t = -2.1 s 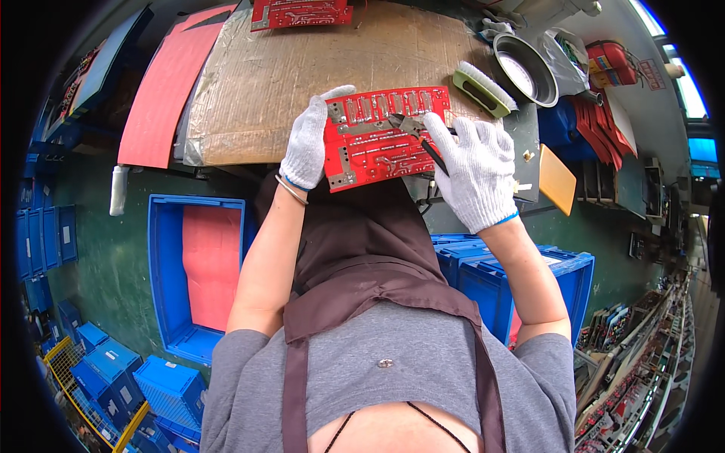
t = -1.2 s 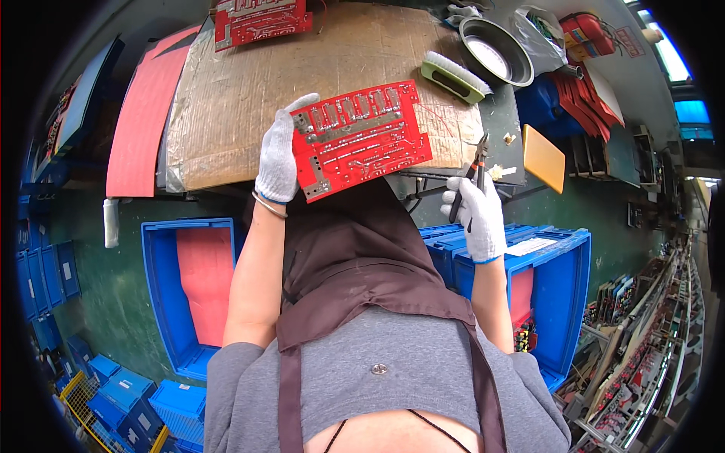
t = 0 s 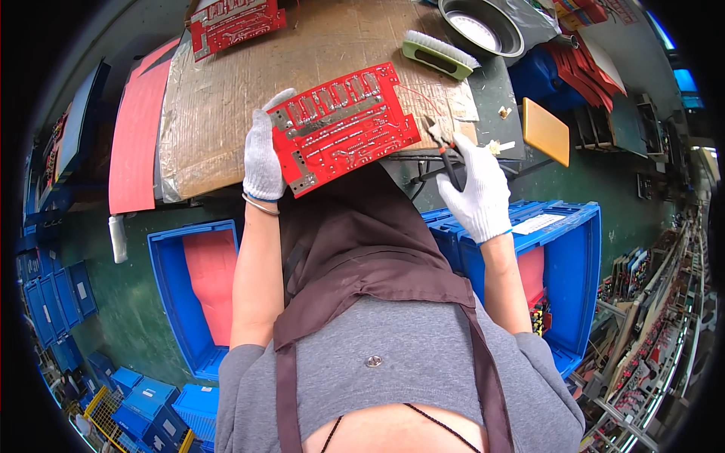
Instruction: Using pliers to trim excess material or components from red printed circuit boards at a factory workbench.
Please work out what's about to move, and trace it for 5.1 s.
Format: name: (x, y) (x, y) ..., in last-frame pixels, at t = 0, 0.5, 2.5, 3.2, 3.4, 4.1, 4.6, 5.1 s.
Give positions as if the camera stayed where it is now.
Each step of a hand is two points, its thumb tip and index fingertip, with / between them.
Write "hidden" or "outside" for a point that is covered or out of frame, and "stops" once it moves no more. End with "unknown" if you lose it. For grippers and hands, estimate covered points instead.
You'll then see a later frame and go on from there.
cutting pliers with black and orange handles: (442, 147) (435, 168) (447, 152) (403, 156) (382, 165) (395, 152) (341, 160) (354, 154)
right hand: (442, 177)/(456, 135) (442, 199)/(446, 157) (433, 180)/(444, 150) (412, 189)/(408, 149) (402, 192)/(397, 154) (408, 188)/(405, 143) (367, 188)/(351, 144) (373, 182)/(366, 143)

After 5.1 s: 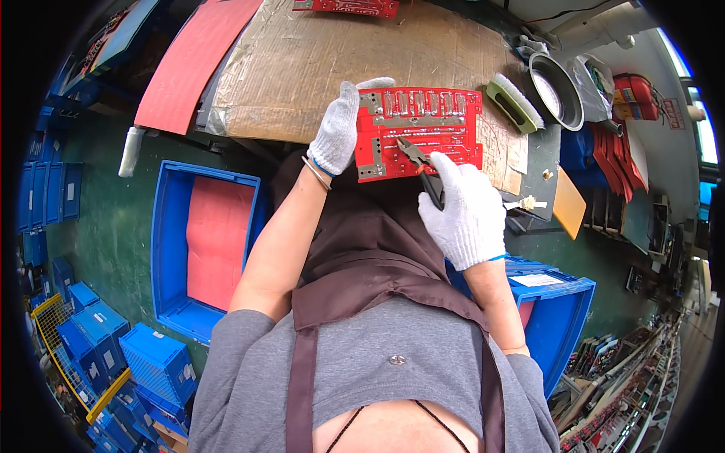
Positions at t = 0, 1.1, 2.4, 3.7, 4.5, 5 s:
cutting pliers with black and orange handles: (421, 163) (449, 161) (578, 272) (527, 380) (556, 152) (519, 196)
red printed circuit board: (418, 133) (417, 132) (398, 106) (313, 25) stops
red printed circuit board: hidden hidden hidden (484, 379) (505, 117) (452, 99)
left hand: (341, 81)/(387, 86) (340, 81)/(385, 86) (339, 56)/(364, 57) (179, 0)/(190, 3) (512, 167)/(464, 73) (447, 66)/(437, 41)
right hand: (429, 195)/(437, 159) (448, 195)/(460, 161) (563, 280)/(576, 269) (516, 380)/(522, 380) (526, 138)/(529, 119) (504, 211)/(529, 181)

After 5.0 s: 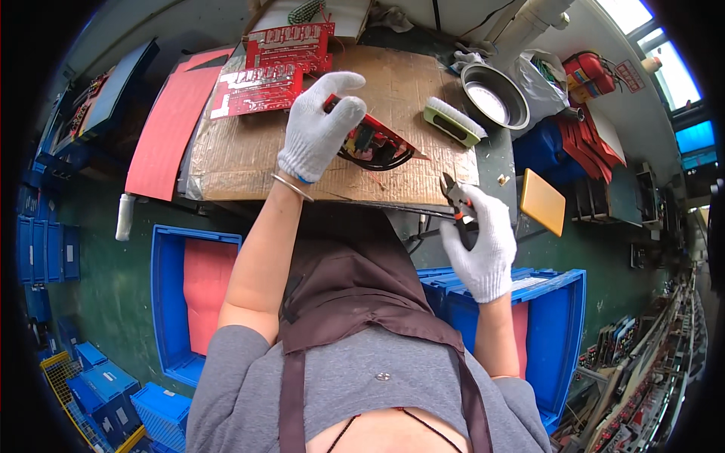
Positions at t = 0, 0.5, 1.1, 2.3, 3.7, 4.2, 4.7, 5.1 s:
cutting pliers with black and orange handles: (459, 205) (461, 186) (474, 187) (513, 225) (417, 180) (418, 182) (391, 180) (386, 177)
red printed circuit board: (376, 134) (388, 139) (371, 162) (397, 166) (386, 168) (373, 167) (371, 170) (372, 174)
left hand: (362, 106)/(355, 85) (384, 98)/(382, 82) (380, 132)/(387, 104) (384, 151)/(399, 112) (397, 197)/(395, 122) (365, 173)/(370, 106) (365, 198)/(375, 115) (364, 205)/(370, 120)
right hand: (449, 223)/(464, 188) (473, 212)/(477, 170) (466, 213)/(462, 199) (503, 238)/(513, 224) (412, 207)/(401, 187) (420, 204)/(410, 169) (396, 204)/(389, 167) (390, 205)/(378, 182)

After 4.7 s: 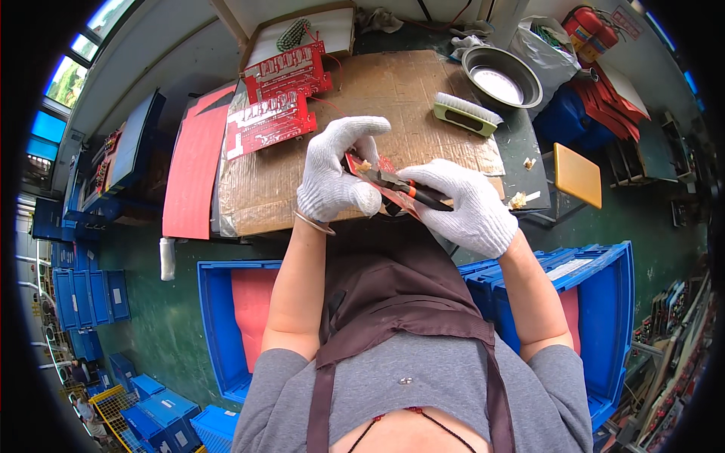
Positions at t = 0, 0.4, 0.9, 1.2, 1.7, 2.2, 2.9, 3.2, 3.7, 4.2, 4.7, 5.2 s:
cutting pliers with black and orange handles: (408, 189) (402, 187) (493, 198) (544, 224) (517, 229) (533, 218) (457, 207) (379, 217) (385, 252) (407, 275) (412, 276) (414, 277)
red printed circuit board: (383, 186) (385, 189) (378, 185) (381, 182) (383, 182) (377, 180) (321, 189) (328, 200) (355, 209) (364, 223) stops
left hand: (379, 217)/(377, 127) (380, 223)/(374, 133) (352, 203)/(350, 123) (348, 196)/(352, 123) (353, 177)/(355, 124) (344, 189)/(347, 124) (244, 208)/(281, 178) (265, 229)/(283, 180) (316, 274)/(323, 214) (396, 306)/(343, 228) (411, 311)/(354, 231) (414, 310)/(359, 234)
right hand: (417, 212)/(403, 177) (411, 214)/(397, 192) (491, 219)/(491, 198) (542, 242)/(548, 222) (519, 252)/(522, 226) (531, 236)/(536, 217) (458, 231)/(458, 197) (392, 244)/(381, 204) (398, 278)/(389, 240) (420, 299)/(409, 260) (427, 300)/(415, 260) (426, 301)/(418, 263)

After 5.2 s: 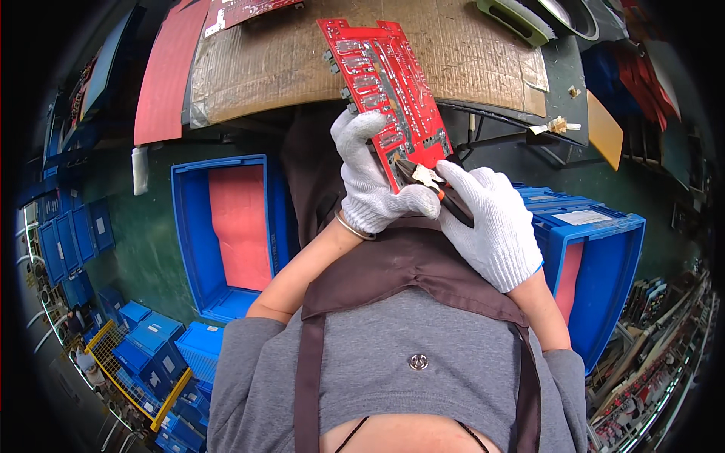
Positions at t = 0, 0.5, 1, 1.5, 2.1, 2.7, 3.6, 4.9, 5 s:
cutting pliers with black and orange handles: (433, 181) (432, 180) (433, 177) (431, 177) (432, 177) (436, 176) (430, 177) (556, 148) (547, 140)
red printed circuit board: (386, 99) (386, 97) (386, 94) (386, 94) (386, 95) (387, 95) (392, 93) (408, 70) (414, 69)
left hand: (432, 225)/(370, 115) (433, 223)/(369, 114) (432, 221)/(367, 112) (432, 221)/(368, 113) (434, 218)/(370, 113) (435, 219)/(370, 111) (437, 216)/(376, 110) (294, 30)/(354, 29) (297, 28)/(364, 28)
right hand: (444, 215)/(441, 165) (444, 211)/(440, 169) (447, 203)/(441, 159) (441, 210)/(436, 168) (446, 205)/(439, 164) (443, 209)/(442, 167) (427, 209)/(419, 180) (546, 169)/(560, 142) (537, 166)/(551, 133)

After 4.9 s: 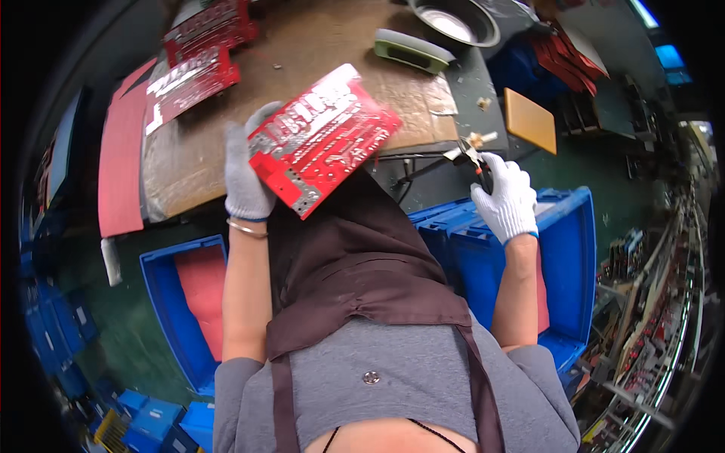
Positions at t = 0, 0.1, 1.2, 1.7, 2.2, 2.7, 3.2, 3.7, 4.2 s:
cutting pliers with black and orange handles: (477, 163) (464, 161) (348, 128) (338, 139) (350, 123) stops
right hand: (472, 186)/(479, 156) (460, 187)/(466, 153) (370, 146)/(351, 113) (361, 152)/(336, 123) (372, 138)/(348, 110) (374, 140)/(350, 110) (377, 135)/(351, 107) stops

